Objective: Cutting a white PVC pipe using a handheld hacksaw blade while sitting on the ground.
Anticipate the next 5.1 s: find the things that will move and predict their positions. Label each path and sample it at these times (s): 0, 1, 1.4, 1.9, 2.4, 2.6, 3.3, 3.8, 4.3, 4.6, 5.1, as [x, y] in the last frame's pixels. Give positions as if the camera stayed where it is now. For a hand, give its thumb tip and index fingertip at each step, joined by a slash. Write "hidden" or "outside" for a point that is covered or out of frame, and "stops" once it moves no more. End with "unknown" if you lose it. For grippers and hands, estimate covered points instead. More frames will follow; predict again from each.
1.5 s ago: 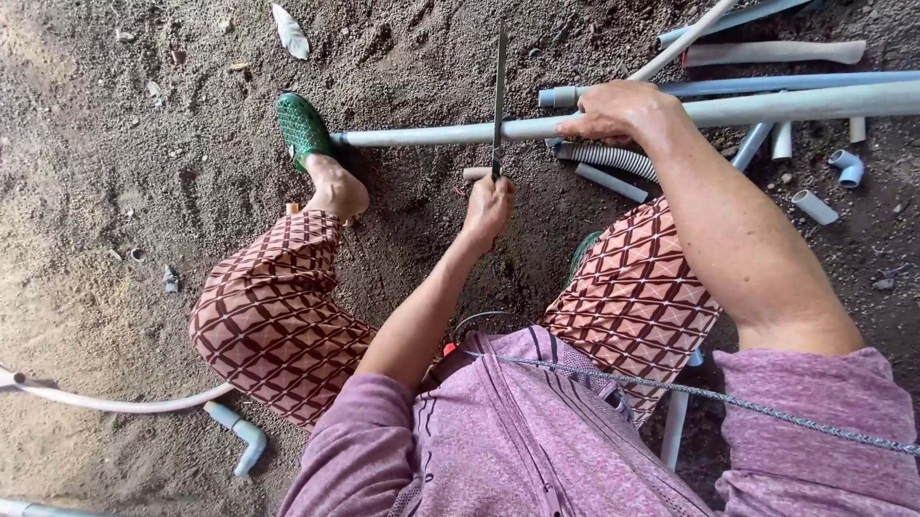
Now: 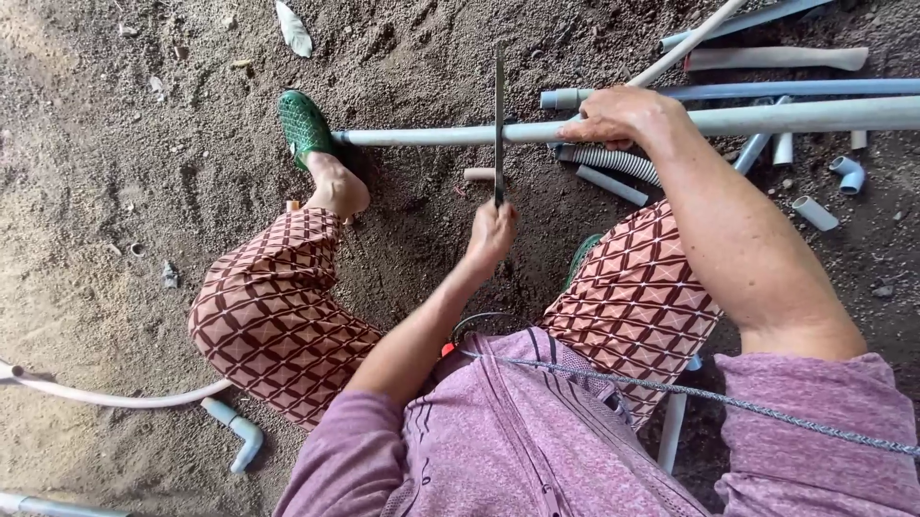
hacksaw blade with dark handle: [499, 132] [501, 159] [501, 150] [500, 156] [501, 165] [499, 125] [501, 154] [501, 143] [503, 129] [503, 149] [500, 149]
left hand: [508, 203]/[518, 219] [509, 220]/[520, 235] [512, 215]/[520, 231] [510, 219]/[519, 236] [512, 229]/[522, 242] [507, 191]/[516, 206] [512, 217]/[522, 230] [510, 209]/[522, 221] [509, 199]/[520, 215] [515, 215]/[524, 230] [510, 215]/[520, 229]
right hand: [564, 134]/[599, 145] [566, 135]/[600, 150] [566, 135]/[597, 153] [565, 134]/[595, 152] [566, 134]/[595, 151] [567, 130]/[597, 152] [570, 111]/[596, 145] [566, 138]/[589, 149] [566, 145]/[583, 139] [573, 146]/[590, 144] [569, 143]/[589, 118]

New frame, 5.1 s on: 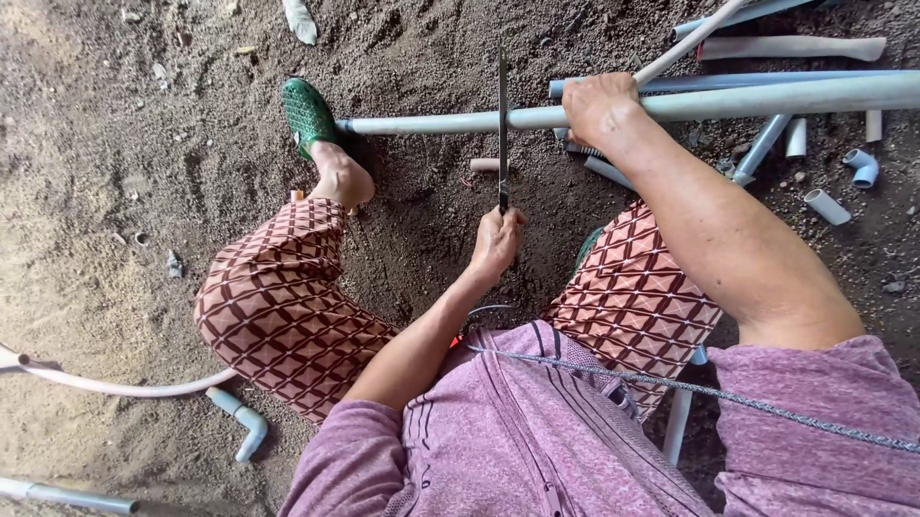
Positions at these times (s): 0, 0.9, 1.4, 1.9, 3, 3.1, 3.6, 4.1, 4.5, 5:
hacksaw blade with dark handle: [503, 138] [508, 142] [510, 134] [506, 114] [504, 111] [507, 134] [508, 132] [507, 125] [508, 139] [505, 125]
left hand: [514, 206]/[524, 220] [520, 204]/[532, 221] [523, 199]/[531, 213] [519, 183]/[529, 195] [519, 182]/[528, 195] [520, 202]/[530, 215] [519, 201]/[529, 214] [516, 199]/[527, 211] [517, 205]/[527, 220] [517, 194]/[529, 208]
right hand: [574, 130]/[594, 104] [587, 137]/[593, 120] [558, 136]/[592, 133] [548, 126]/[586, 135] [549, 127]/[587, 133] [550, 116]/[590, 134] [550, 111]/[589, 141] [549, 114]/[584, 144] stops

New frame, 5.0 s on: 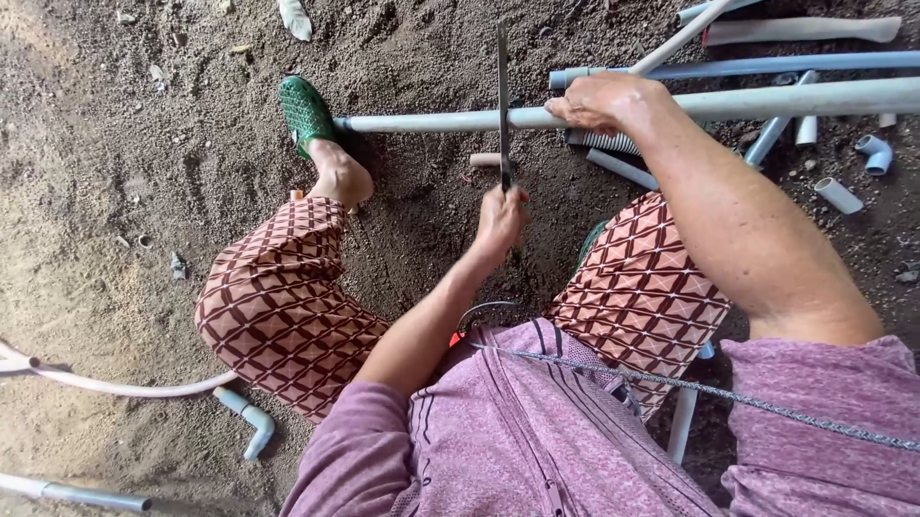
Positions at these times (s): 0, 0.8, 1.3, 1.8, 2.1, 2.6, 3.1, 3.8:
hacksaw blade with dark handle: [505, 115] [509, 135] [505, 124] [507, 109] [503, 124] [507, 139] [506, 134] [503, 101]
left hand: [516, 185]/[527, 200] [523, 202]/[535, 215] [518, 193]/[530, 204] [515, 181]/[532, 196] [512, 195]/[530, 210] [516, 205]/[533, 220] [520, 198]/[532, 215] [514, 177]/[531, 193]

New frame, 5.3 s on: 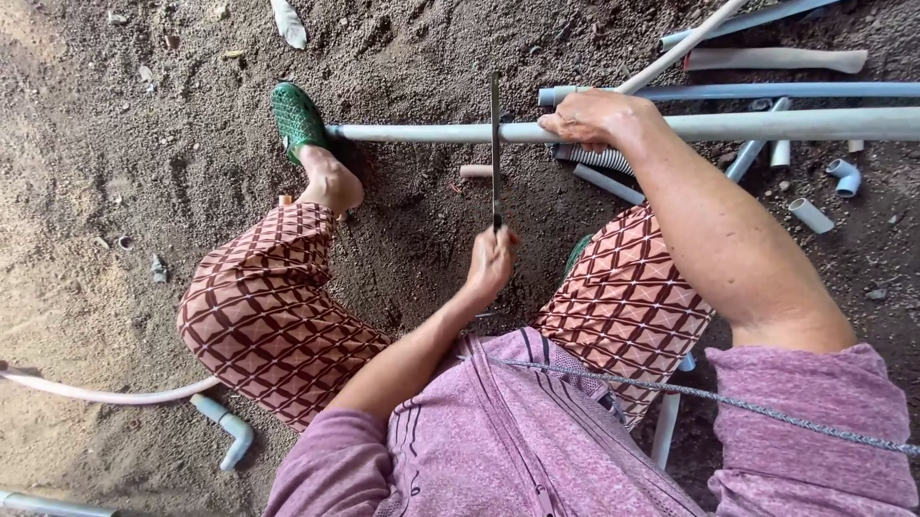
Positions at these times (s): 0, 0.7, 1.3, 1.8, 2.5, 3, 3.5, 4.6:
hacksaw blade with dark handle: [496, 158] [494, 133] [494, 146] [495, 157] [496, 131] [493, 124] [494, 124] [495, 161]
left hand: [507, 223]/[519, 242] [503, 208]/[514, 224] [507, 215]/[517, 230] [509, 224]/[520, 238] [507, 201]/[515, 217] [504, 195]/[514, 210] [505, 196]/[516, 208] [508, 228]/[518, 243]

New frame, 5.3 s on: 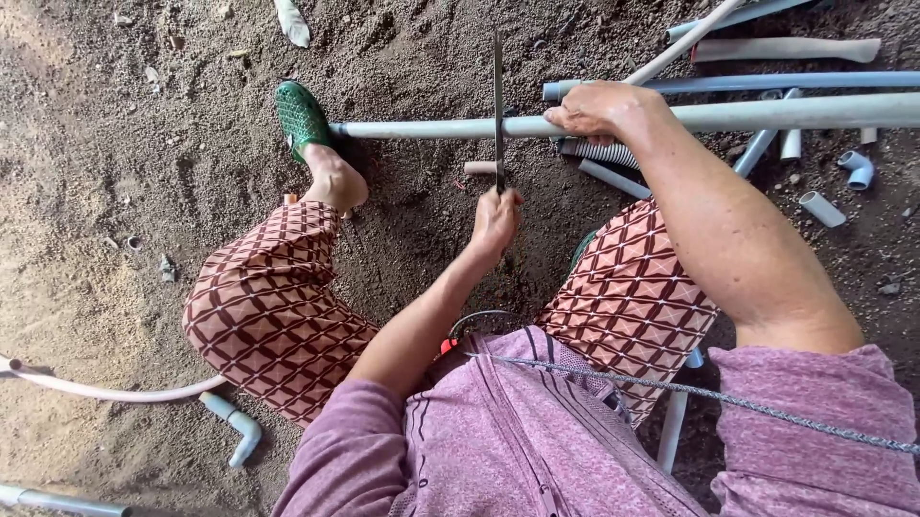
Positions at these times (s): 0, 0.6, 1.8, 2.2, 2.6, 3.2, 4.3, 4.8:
hacksaw blade with dark handle: [499, 119] [500, 135] [500, 152] [502, 168] [502, 156] [501, 158] [500, 151] [496, 159]
left hand: [513, 193]/[522, 206] [511, 205]/[522, 219] [514, 220]/[524, 232] [517, 234]/[528, 246] [516, 226]/[527, 237] [511, 222]/[520, 237] [507, 225]/[518, 237] [504, 225]/[515, 238]

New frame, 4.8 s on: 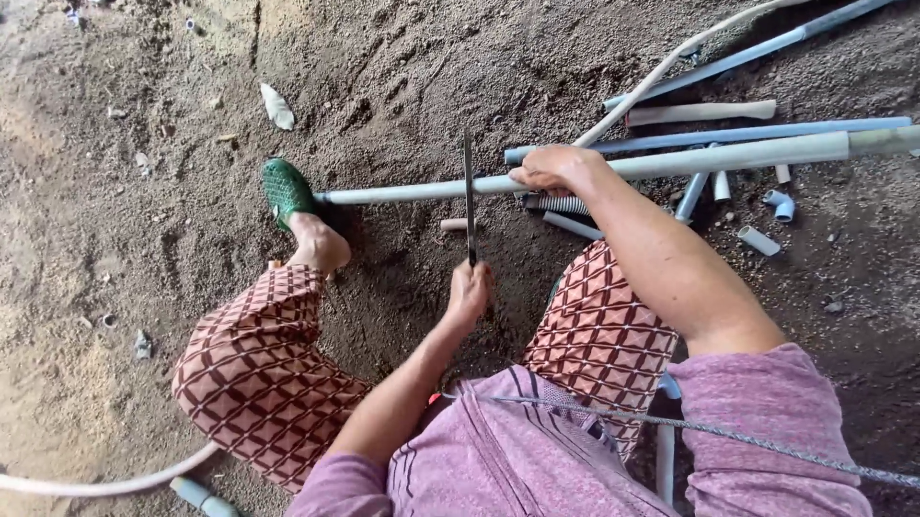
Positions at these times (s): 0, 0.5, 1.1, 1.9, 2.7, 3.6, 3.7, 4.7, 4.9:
hacksaw blade with dark handle: [470, 204] [473, 192] [475, 174] [478, 192] [477, 204] [9, 353] outside [415, 96] [456, 109]
long whitish PVC pipe: [640, 167] [640, 166] [645, 162] [648, 153] [650, 141] [722, 9] outside [457, 203] [448, 203]
left hand: [481, 262]/[492, 274] [484, 250]/[498, 260] [486, 236]/[500, 245] [488, 251]/[502, 264] [489, 264]/[503, 273] [142, 360]/[180, 343] [74, 345]/[119, 327] [414, 157]/[419, 183] [446, 167]/[441, 188]
right hand: [518, 173]/[539, 192] [526, 177]/[554, 192] [524, 174]/[556, 191] [533, 182]/[552, 181] [532, 174]/[552, 160] outside outside [450, 192]/[456, 199] [435, 203]/[441, 209]

